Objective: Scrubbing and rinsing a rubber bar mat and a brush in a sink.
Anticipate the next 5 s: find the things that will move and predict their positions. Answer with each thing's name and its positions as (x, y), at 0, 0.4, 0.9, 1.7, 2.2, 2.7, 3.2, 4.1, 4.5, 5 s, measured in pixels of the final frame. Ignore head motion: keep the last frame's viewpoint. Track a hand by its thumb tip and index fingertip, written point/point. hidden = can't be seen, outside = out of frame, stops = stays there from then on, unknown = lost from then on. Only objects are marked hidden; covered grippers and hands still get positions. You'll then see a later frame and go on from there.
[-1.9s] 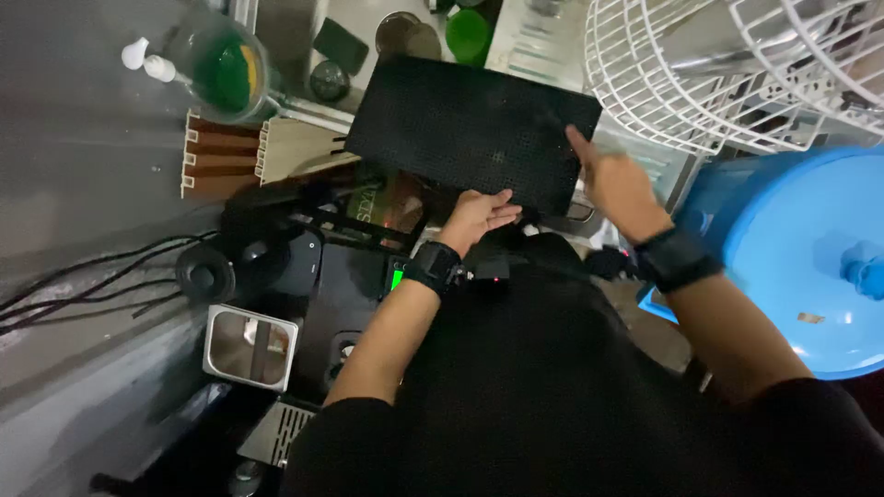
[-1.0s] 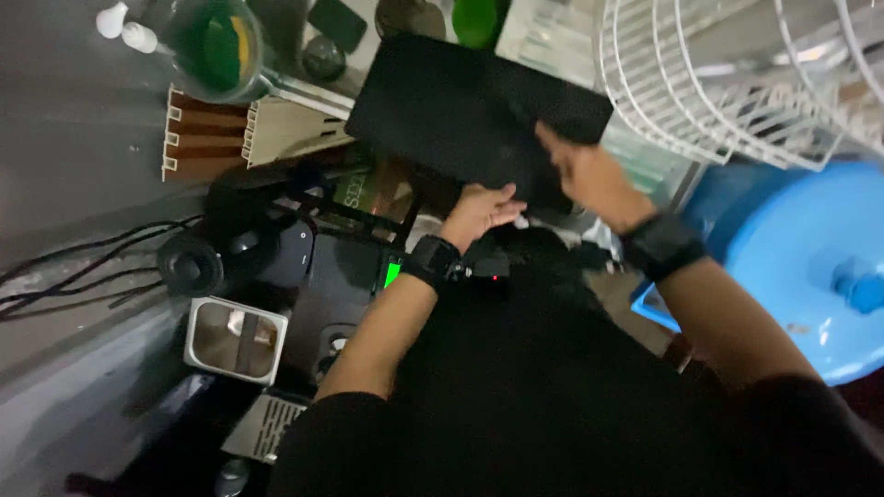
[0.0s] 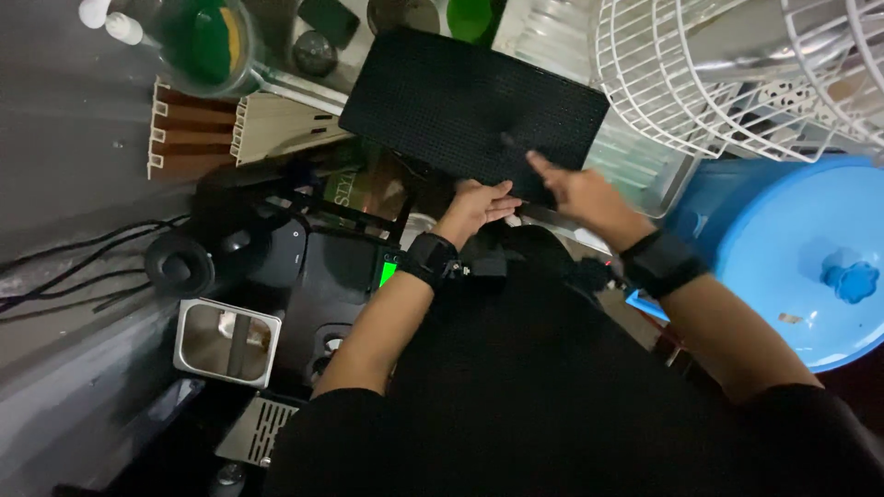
small black cleaning brush: (522, 149) (515, 167) (544, 159) (534, 161) (513, 147) (483, 170) (516, 136) (527, 80) (529, 72) (517, 92)
right hand: (558, 200)/(532, 153) (548, 202)/(523, 170) (581, 197)/(552, 159) (571, 194)/(543, 160) (550, 201)/(534, 184) (506, 217)/(492, 169) (551, 184)/(526, 138) (553, 123)/(534, 79) (555, 123)/(536, 71) (544, 137)/(525, 96)

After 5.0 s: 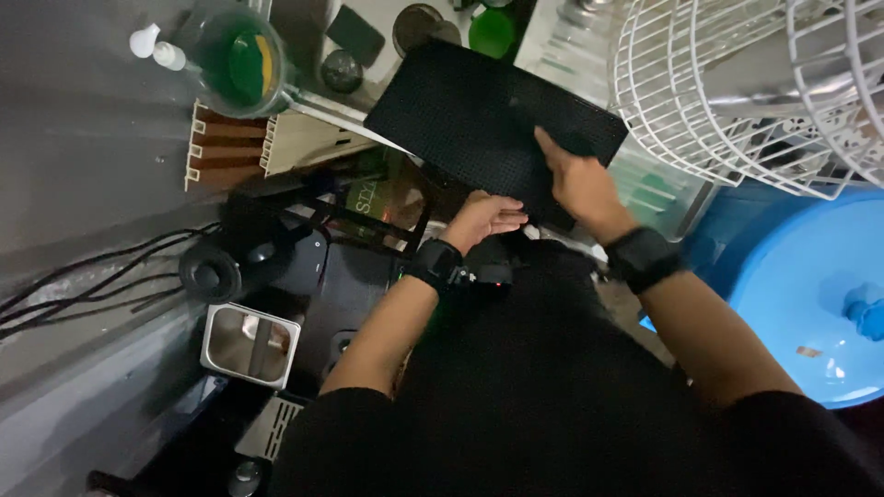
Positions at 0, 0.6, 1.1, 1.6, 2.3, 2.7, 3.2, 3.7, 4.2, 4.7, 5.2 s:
black rubber bar mat: (492, 130) (490, 136) (493, 130) (491, 132) (501, 134) (512, 140) (515, 138) (518, 133) stops
small black cleaning brush: (532, 123) (554, 105) (545, 108) (528, 125) (561, 107) (574, 119) (566, 123) (543, 137) (563, 141) (553, 133) (525, 149)
left hand: (515, 200)/(518, 207) (511, 204)/(518, 209) (514, 203)/(517, 208) (512, 204)/(515, 208) (521, 210)/(517, 219) (525, 226)/(523, 233) (532, 221)/(526, 229) (536, 219)/(528, 224) (533, 221)/(528, 228) stops
right hand: (558, 166)/(540, 127) (572, 148)/(562, 104) (564, 160)/(553, 112) (559, 173)/(539, 131) (579, 152)/(570, 109) (591, 167)/(582, 123) (577, 161)/(572, 124) (565, 184)/(552, 144) (585, 186)/(570, 145) (573, 172)/(562, 135) (556, 197)/(533, 154)

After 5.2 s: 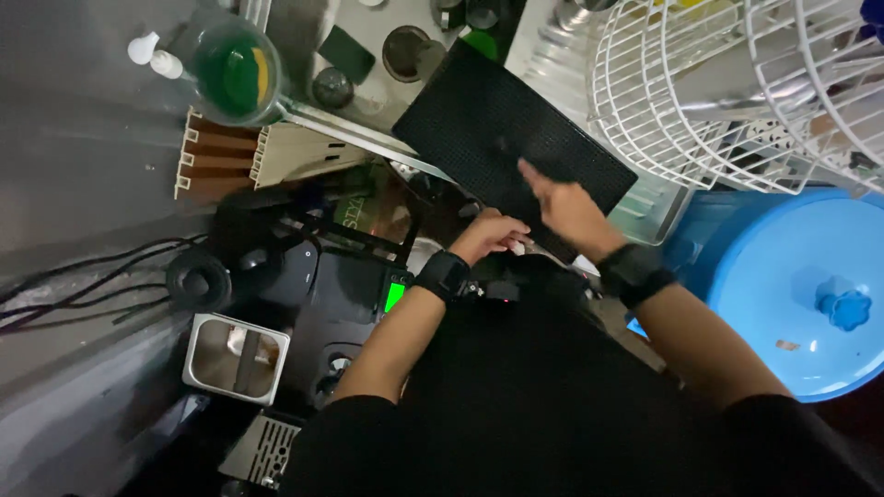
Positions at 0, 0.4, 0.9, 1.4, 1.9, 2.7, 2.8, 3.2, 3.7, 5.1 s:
black rubber bar mat: (511, 146) (511, 144) (512, 144) (515, 145) (510, 143) (510, 143) (506, 142) (511, 145) (512, 144) (449, 125)
small black cleaning brush: (515, 156) (500, 178) (505, 195) (514, 165) (491, 158) (505, 136) (493, 146) (512, 129) (519, 126) (539, 100)
left hand: (526, 228)/(524, 236) (525, 228)/(522, 236) (526, 229)/(520, 234) (527, 226)/(522, 236) (524, 229)/(521, 233) (523, 228)/(517, 237) (521, 228)/(515, 233) (523, 228)/(518, 236) (523, 227)/(513, 235) (394, 144)/(406, 117)
right hand: (546, 202)/(523, 160) (528, 214)/(507, 182) (539, 221)/(514, 195) (540, 192)/(521, 164) (519, 190)/(499, 158) (532, 171)/(514, 132) (520, 179)/(500, 144) (539, 165)/(515, 121) (537, 162)/(526, 128) (557, 141)/(546, 130)

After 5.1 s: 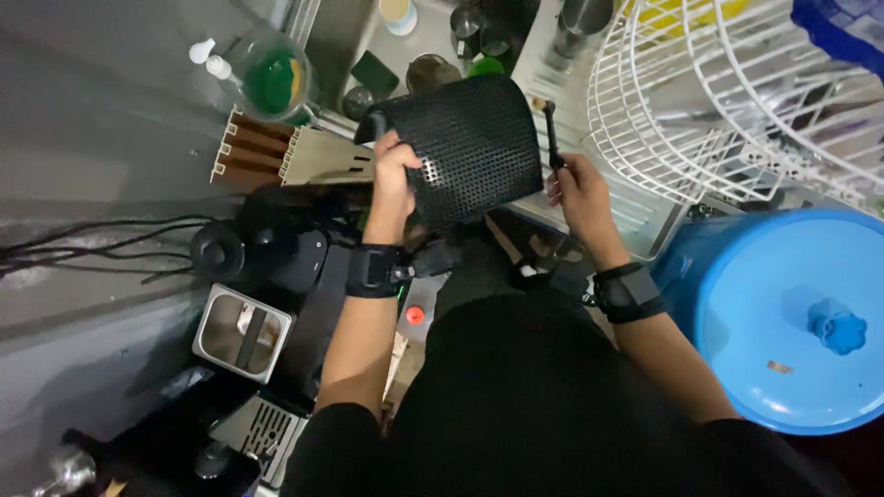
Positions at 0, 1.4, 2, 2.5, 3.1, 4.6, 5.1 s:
black rubber bar mat: (463, 148) outside outside outside (397, 15) outside (386, 2)
small black cleaning brush: (551, 135) hidden hidden hidden outside stops
left hand: (412, 160)/(425, 137) outside outside outside outside (367, 1)/outside outside/(309, 16)
right hand: (561, 170)/(553, 160) outside outside outside (422, 21)/(421, 37) (389, 3)/outside (406, 12)/(413, 6)

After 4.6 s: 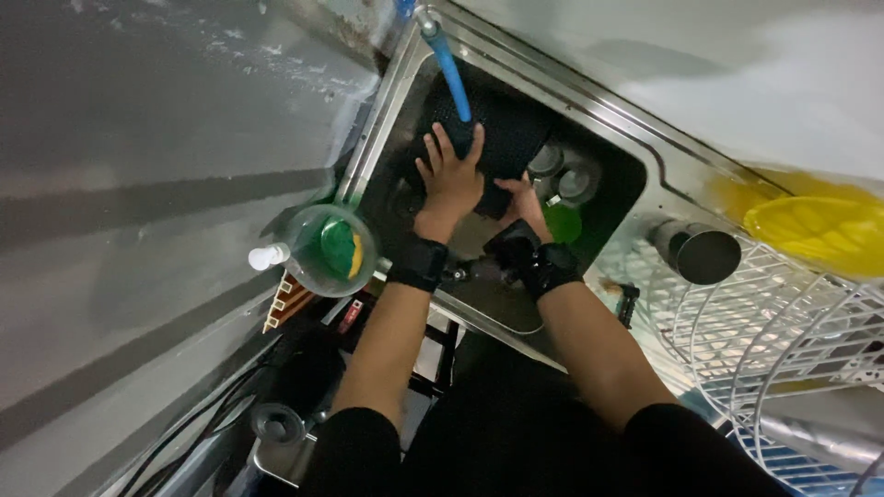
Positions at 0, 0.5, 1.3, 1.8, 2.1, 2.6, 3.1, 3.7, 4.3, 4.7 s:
black rubber bar mat: (495, 138) (494, 158) (491, 156) (498, 157) (505, 158) (497, 162) (496, 169) (470, 163) (440, 196) (443, 198)
left hand: (475, 169)/(472, 122) (449, 133)/(405, 129) (457, 127)/(442, 100) (447, 130)/(410, 124) (472, 140)/(439, 111) (465, 119)/(462, 113) (456, 115)/(445, 103) (427, 140)/(402, 133) (400, 194)/(381, 196) (407, 199)/(392, 189)
right hand: (498, 178)/(506, 148) (512, 188)/(521, 168) (499, 198)/(497, 207) (490, 201)/(482, 196) (489, 208)/(480, 201) (499, 203)/(482, 196) (563, 189)/(549, 180) (495, 161)/(520, 129) (467, 185)/(476, 159) (469, 184)/(484, 160)

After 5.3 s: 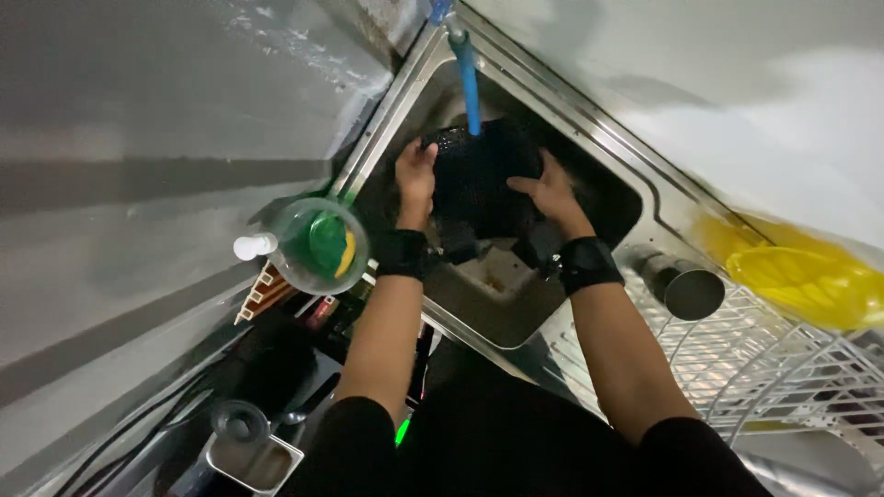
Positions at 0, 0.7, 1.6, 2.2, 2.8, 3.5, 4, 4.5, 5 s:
black rubber bar mat: (482, 177) (503, 173) (457, 166) (445, 162) (447, 161) (443, 186) (488, 221) (500, 234) (510, 206)
left hand: (433, 146)/(423, 138) (464, 142)/(450, 139) (439, 175)/(419, 156) (428, 180)/(411, 162) (437, 188)/(412, 178) (435, 213)/(412, 200) (444, 268)/(440, 248) (470, 301)/(495, 289) (450, 194)/(439, 172)
right hand: (511, 182)/(534, 145) (528, 183)/(541, 153) (491, 159)/(498, 127) (498, 141)/(489, 145) (485, 145)/(500, 121) (480, 158)/(481, 139) (528, 217)/(496, 229) (536, 240)/(555, 212) (540, 223)/(560, 187)

